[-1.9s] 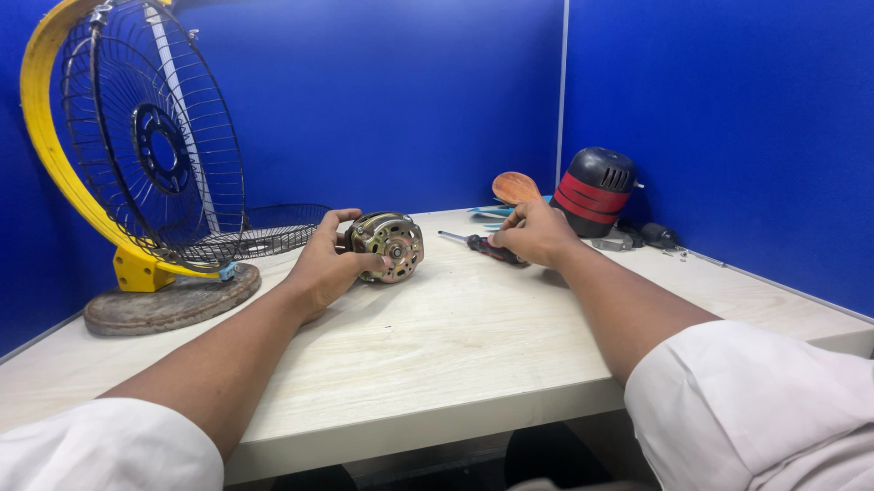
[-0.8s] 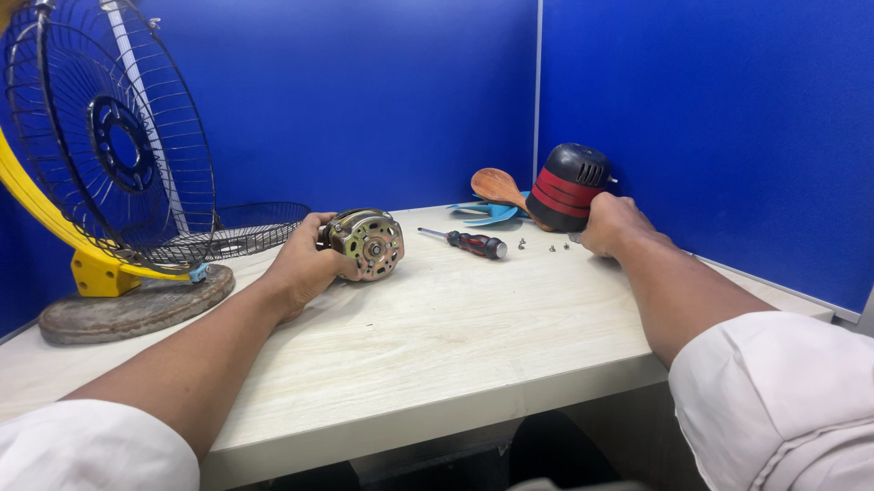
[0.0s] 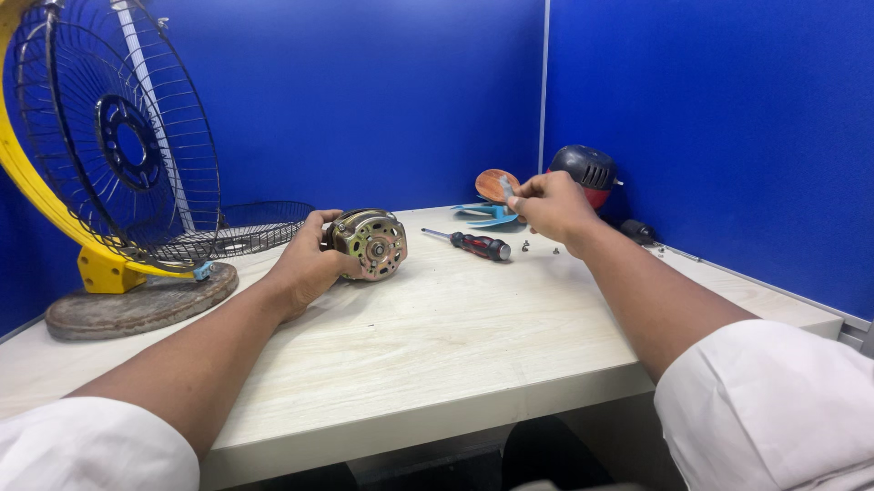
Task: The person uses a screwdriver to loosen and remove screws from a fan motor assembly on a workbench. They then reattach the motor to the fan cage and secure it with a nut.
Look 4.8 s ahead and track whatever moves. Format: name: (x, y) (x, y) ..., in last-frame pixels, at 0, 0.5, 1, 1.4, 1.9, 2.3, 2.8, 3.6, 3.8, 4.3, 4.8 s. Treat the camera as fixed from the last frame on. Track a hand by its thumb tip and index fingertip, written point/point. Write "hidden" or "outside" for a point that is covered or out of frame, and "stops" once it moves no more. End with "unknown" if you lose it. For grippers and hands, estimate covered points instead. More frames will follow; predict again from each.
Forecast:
red and black screwdriver: (468, 243) (468, 243) (468, 243) (468, 243) (468, 243) (468, 243) (447, 239) (475, 235) stops
bent metal bracket: (508, 190) (424, 200) (408, 235) (393, 246) (390, 249) (389, 250) (394, 247) stops
left hand: (363, 275)/(345, 219) (365, 242)/(357, 206) (358, 283)/(340, 207) (363, 284)/(351, 208) (365, 285)/(351, 209) (365, 282)/(351, 209) (365, 283)/(352, 210) stops
right hand: (513, 202)/(513, 207) (444, 182)/(437, 175) (410, 233)/(412, 207) (393, 256)/(390, 223) (388, 259)/(384, 224) (385, 257)/(384, 223) (456, 237)/(449, 218) (531, 243)/(531, 231) (524, 246)/(533, 236) (538, 238)/(538, 224) (531, 236)/(533, 234)

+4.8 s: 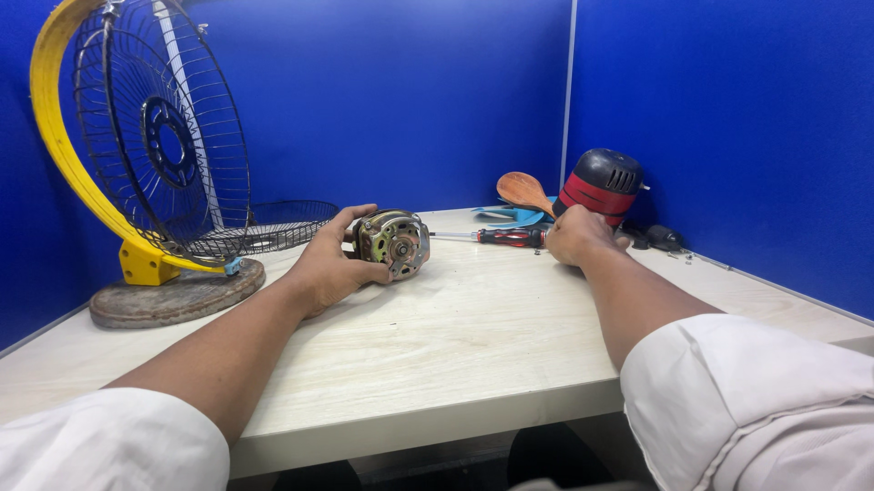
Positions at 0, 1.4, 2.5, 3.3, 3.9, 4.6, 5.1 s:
round metal fan motor: (391, 244) (384, 239) (375, 226) (375, 227) (375, 227) (378, 227) (369, 226)
bent metal bracket: (419, 245) (411, 240) (387, 221) (388, 220) (393, 218) (399, 219) (393, 215)
left hand: (389, 282)/(378, 208) (383, 271)/(360, 206) (384, 249)/(359, 216) (385, 252)/(359, 218) (382, 251)/(362, 217) (384, 249)/(357, 218) (380, 246)/(339, 216)
right hand: (549, 238)/(551, 236) (446, 251)/(451, 249) (392, 248)/(388, 235) (394, 245)/(396, 238) (393, 252)/(391, 245) (400, 252)/(391, 243) (445, 233)/(432, 223)

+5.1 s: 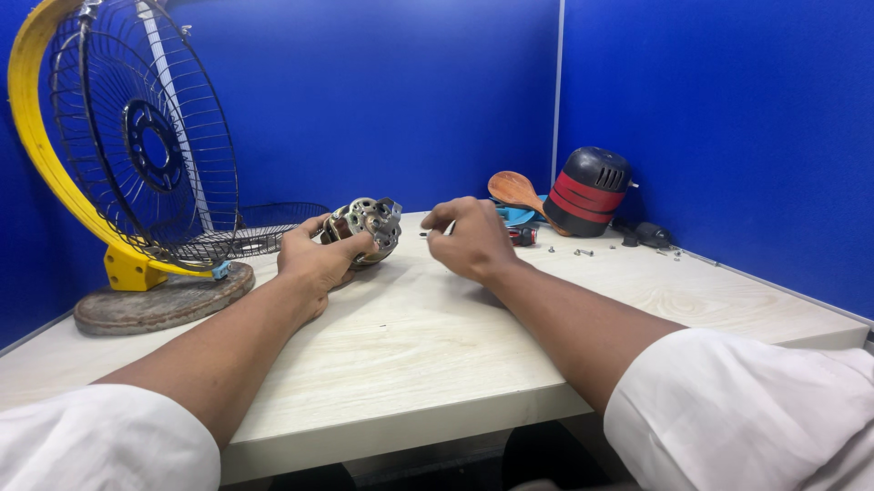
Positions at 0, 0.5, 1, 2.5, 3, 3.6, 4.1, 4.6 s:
round metal fan motor: (363, 229) (352, 229) (355, 235) (342, 238) (342, 240) (352, 239) (342, 235) (342, 235)
red and black screwdriver: (518, 236) (482, 238) (481, 236) (433, 249) (471, 254) (509, 257) stops
bent metal bracket: (386, 218) (389, 220) (399, 231) (386, 241) (387, 267) stops
small metal screw: hidden hidden hidden hidden (438, 277) (438, 277) (444, 277) (427, 259)
left hand: (374, 249)/(333, 220) (371, 253)/(321, 222) (373, 262)/(324, 218) (361, 267)/(311, 218) (355, 269)/(309, 217) (366, 269)/(355, 200) (445, 278)/(440, 279) (448, 282)/(453, 280)
right hand: (439, 235)/(426, 226) (502, 253)/(506, 222) (501, 238)/(507, 242) (447, 278)/(442, 273) (464, 246)/(465, 231) (517, 260)/(507, 245) (521, 265)/(508, 250) (525, 263)/(507, 250)

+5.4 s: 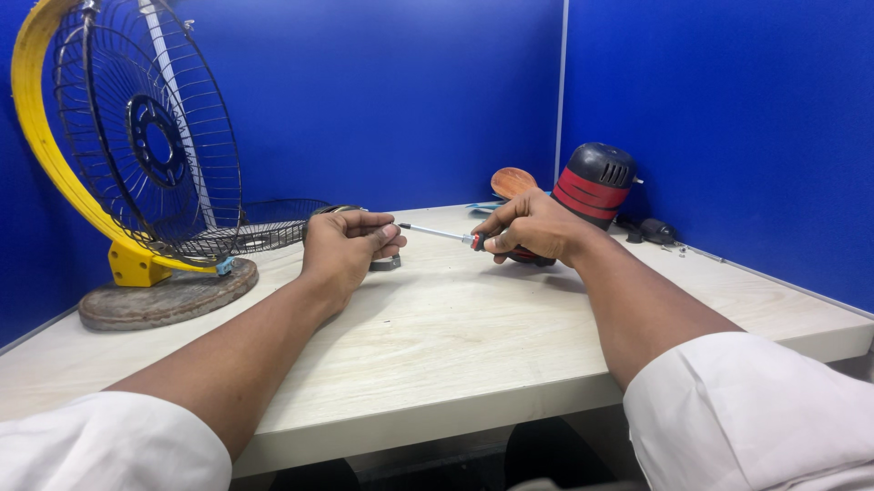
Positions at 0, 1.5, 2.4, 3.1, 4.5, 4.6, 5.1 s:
round metal fan motor: (335, 218) (335, 218) (354, 232) (353, 236) (377, 240) stops
red and black screwdriver: (478, 241) (470, 237) (436, 213) (433, 216) stops
bent metal bracket: (385, 265) (391, 263) (408, 249) stops
small metal screw: (397, 224) (400, 211) (376, 147) (370, 153) (356, 157) stops
left hand: (389, 228)/(393, 222) (364, 276)/(386, 246) (359, 234)/(346, 206) (359, 280)/(331, 205) (385, 283)/(363, 207) stops
right hand: (492, 247)/(477, 238) (465, 243)/(469, 247) (413, 237)/(421, 236) (409, 237)/(417, 234) (401, 241)/(411, 238) stops

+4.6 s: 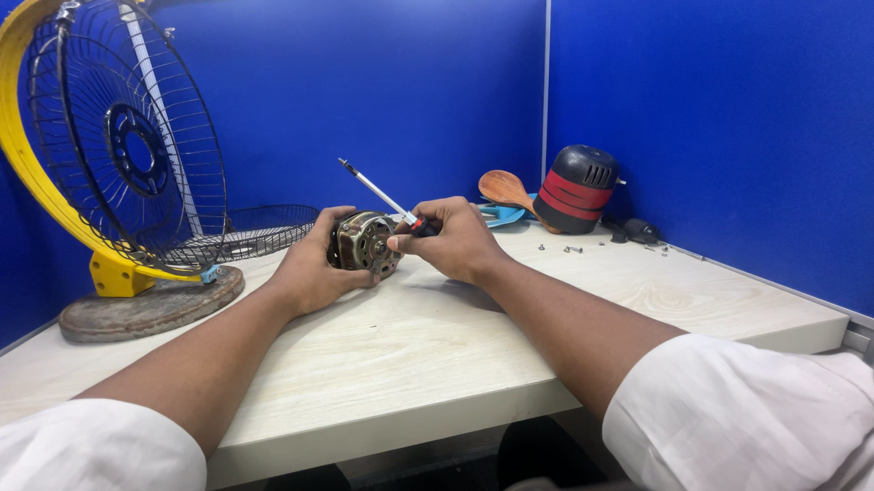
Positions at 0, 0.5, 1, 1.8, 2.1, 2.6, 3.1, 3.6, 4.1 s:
round metal fan motor: (363, 245) (364, 245) (338, 239) stops
red and black screwdriver: (415, 224) (417, 222) (453, 237) (434, 265) (427, 267) (425, 267) (425, 257) (425, 254) (426, 250)
bent metal bracket: (392, 254) (393, 253) (370, 238) stops
small metal screw: (341, 161) (347, 159) (381, 208) (359, 263) (356, 261) hidden hidden hidden hidden
left hand: (377, 285)/(352, 210) (379, 285)/(354, 211) (352, 275)/(313, 214) stops
right hand: (390, 244)/(401, 241) (390, 242)/(402, 239) (473, 261)/(457, 249) (456, 278)/(435, 264) (446, 278)/(428, 267) (444, 279)/(426, 268) (438, 260)/(429, 241) (449, 256)/(439, 243) (453, 244)/(452, 232)

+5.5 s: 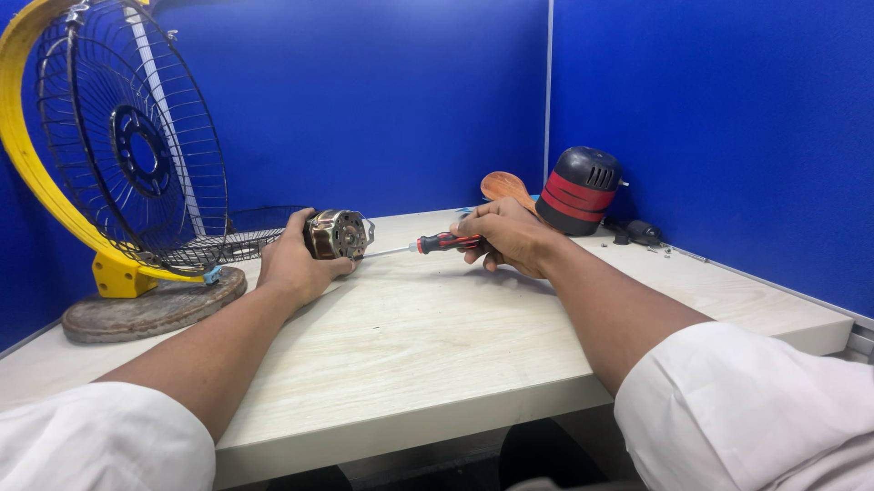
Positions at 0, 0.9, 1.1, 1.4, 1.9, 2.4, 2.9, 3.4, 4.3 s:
red and black screwdriver: (429, 244) (426, 243) (426, 245) (427, 244) (428, 244) (425, 244) (405, 267) (444, 268) (449, 257)
bent metal bracket: (371, 232) (373, 234) (379, 236) (379, 235) (379, 235) (376, 233) (375, 232) (375, 233) (385, 264)
left hand: (355, 270)/(308, 213) (355, 272)/(307, 214) (355, 273)/(307, 214) (354, 272)/(307, 214) (356, 271)/(305, 213) (355, 272)/(305, 214) (355, 270)/(305, 213) (356, 271)/(307, 214) (349, 259)/(357, 240)
right hand: (456, 227)/(459, 237) (455, 223)/(453, 234) (457, 217)/(452, 233) (455, 239)/(452, 233) (454, 234)/(454, 231) (453, 237)/(454, 235) (429, 249)/(432, 258) (475, 268)/(470, 263) (475, 261)/(463, 257)

